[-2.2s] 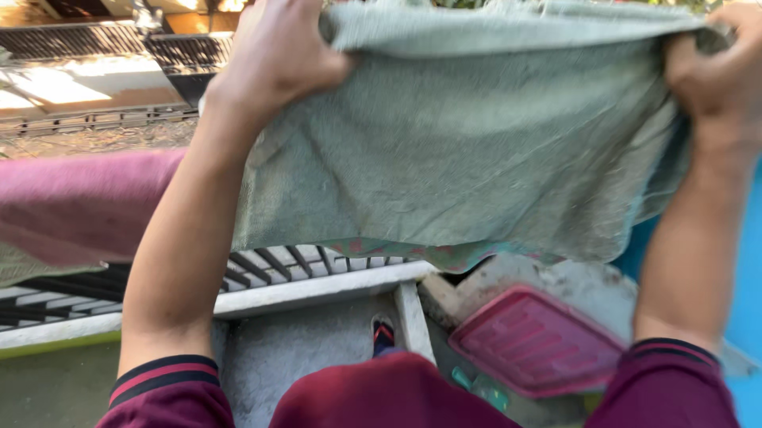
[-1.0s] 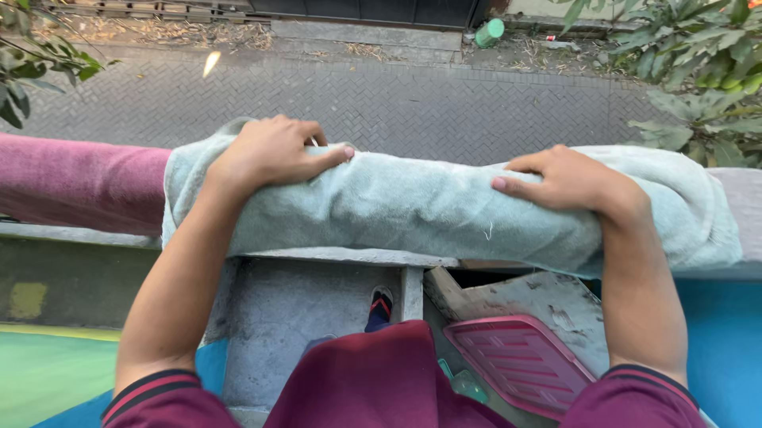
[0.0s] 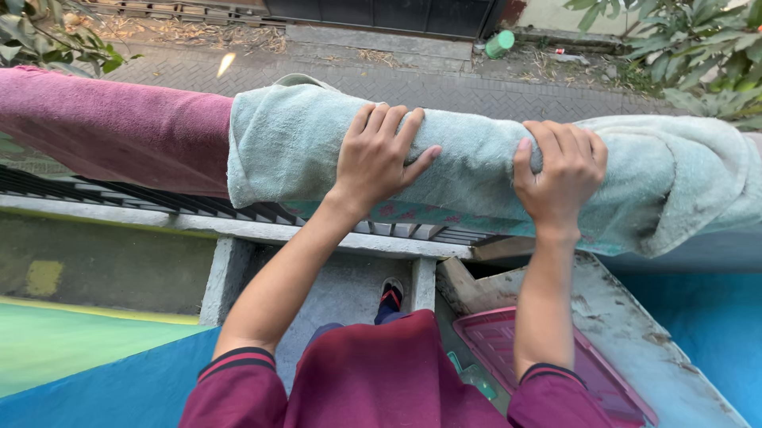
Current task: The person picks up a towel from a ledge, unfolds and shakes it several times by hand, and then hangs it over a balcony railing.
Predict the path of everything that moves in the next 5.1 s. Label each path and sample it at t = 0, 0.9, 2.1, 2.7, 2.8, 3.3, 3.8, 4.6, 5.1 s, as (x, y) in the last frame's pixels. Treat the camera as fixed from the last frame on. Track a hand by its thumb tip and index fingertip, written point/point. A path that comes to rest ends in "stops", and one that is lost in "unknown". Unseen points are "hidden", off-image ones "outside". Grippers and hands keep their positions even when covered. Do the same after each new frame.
pale green towel: (476, 172) (494, 162) (405, 150) (379, 159) (379, 156) (446, 158) (496, 154) (509, 155) (514, 157)
left hand: (438, 148)/(415, 110) (414, 202)/(437, 146) (685, 183)/(742, 131) (676, 143)/(670, 123) (669, 145)/(662, 125) (618, 167)/(614, 154) (377, 118)/(362, 83) (252, 167)/(256, 167) (290, 215)/(281, 205)
right hand: (525, 138)/(528, 127) (414, 190)/(420, 157) (726, 213)/(741, 214) outside (746, 164)/outside (363, 263)/(373, 231) (521, 161)/(541, 140) (531, 194)/(538, 188) (518, 238)/(512, 238)

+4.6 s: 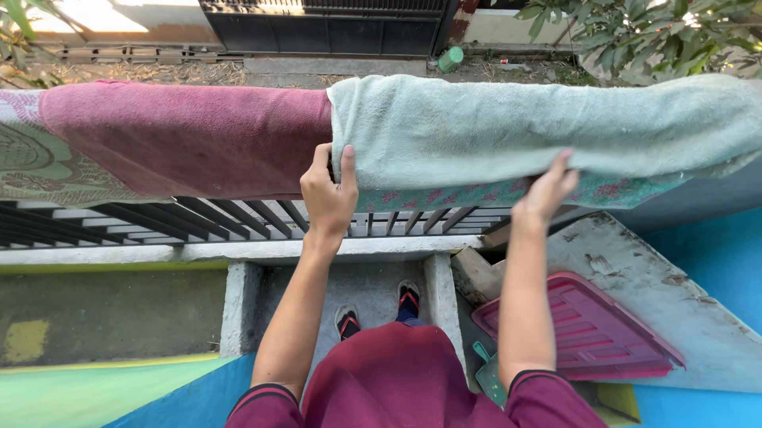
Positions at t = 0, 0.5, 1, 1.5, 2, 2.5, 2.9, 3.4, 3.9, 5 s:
left hand: (349, 146)/(344, 149) (363, 199)/(351, 191) (384, 117)/(368, 91) (385, 101)/(375, 81) (382, 103)/(374, 83) (381, 111)/(367, 84) (217, 130)/(186, 102) (212, 256)/(238, 238) (381, 290)/(377, 259) (339, 327)/(351, 319)
right hand: (572, 152)/(570, 150) (561, 196)/(552, 199) (557, 112)/(570, 99) (537, 85)/(541, 75) (535, 96)/(531, 87) (529, 110)/(534, 89) (369, 125)/(382, 92) (238, 262)/(231, 228) (384, 265)/(353, 259) (425, 319)/(416, 288)

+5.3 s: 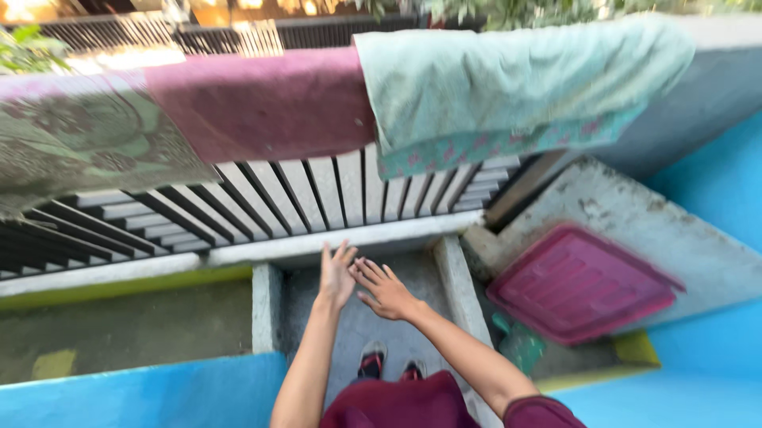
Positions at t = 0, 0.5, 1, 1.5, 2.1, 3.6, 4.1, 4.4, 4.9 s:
left hand: (325, 248)/(347, 241) (208, 178)/(204, 155) (344, 67)/(326, 35) (351, 64)/(327, 54) (349, 67)/(327, 58) (340, 62)/(324, 61) (339, 62)/(326, 62) (341, 62)/(328, 63) (339, 64)/(325, 57)
right hand: (362, 299)/(355, 270) (380, 155)/(386, 123) (383, 64)/(387, 45) (379, 51)/(385, 40) (358, 49)/(368, 58) (361, 49)/(371, 51) (361, 49)/(372, 52) (363, 51)/(375, 54) (380, 50)/(390, 52)

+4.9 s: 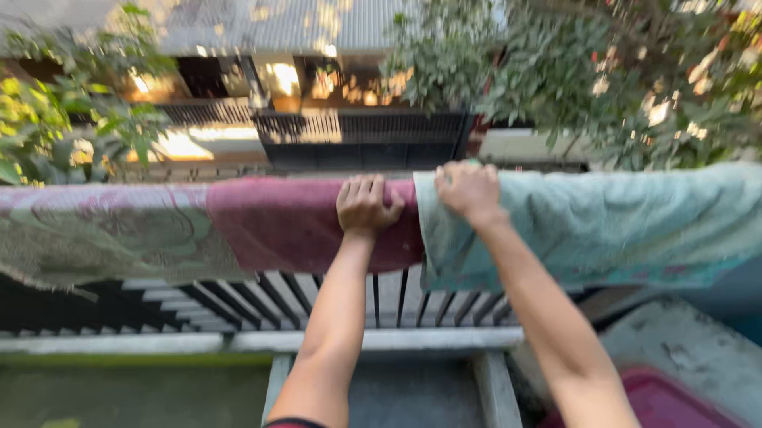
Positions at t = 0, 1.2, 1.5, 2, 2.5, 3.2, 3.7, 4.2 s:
left hand: (393, 187)/(380, 179) (401, 184)/(385, 178) (450, 184)/(434, 168) (449, 180)/(420, 179) (446, 179)/(414, 184) stops
right hand: (437, 173)/(447, 173) (465, 168)/(466, 174) (463, 171)/(464, 175) (468, 168)/(471, 171) (470, 168)/(470, 170) (472, 170)/(471, 170) (475, 171)/(483, 165) (479, 279)/(486, 257)

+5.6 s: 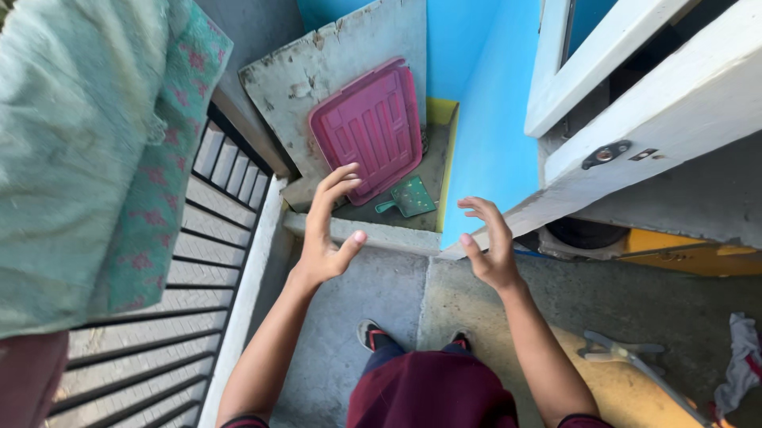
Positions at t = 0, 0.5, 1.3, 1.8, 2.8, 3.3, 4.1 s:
left hand: (367, 233)/(356, 181) (413, 294)/(400, 235) (733, 318)/(728, 273) outside outside outside outside
right hand: (460, 234)/(467, 199) (499, 254)/(488, 213) outside outside outside outside outside

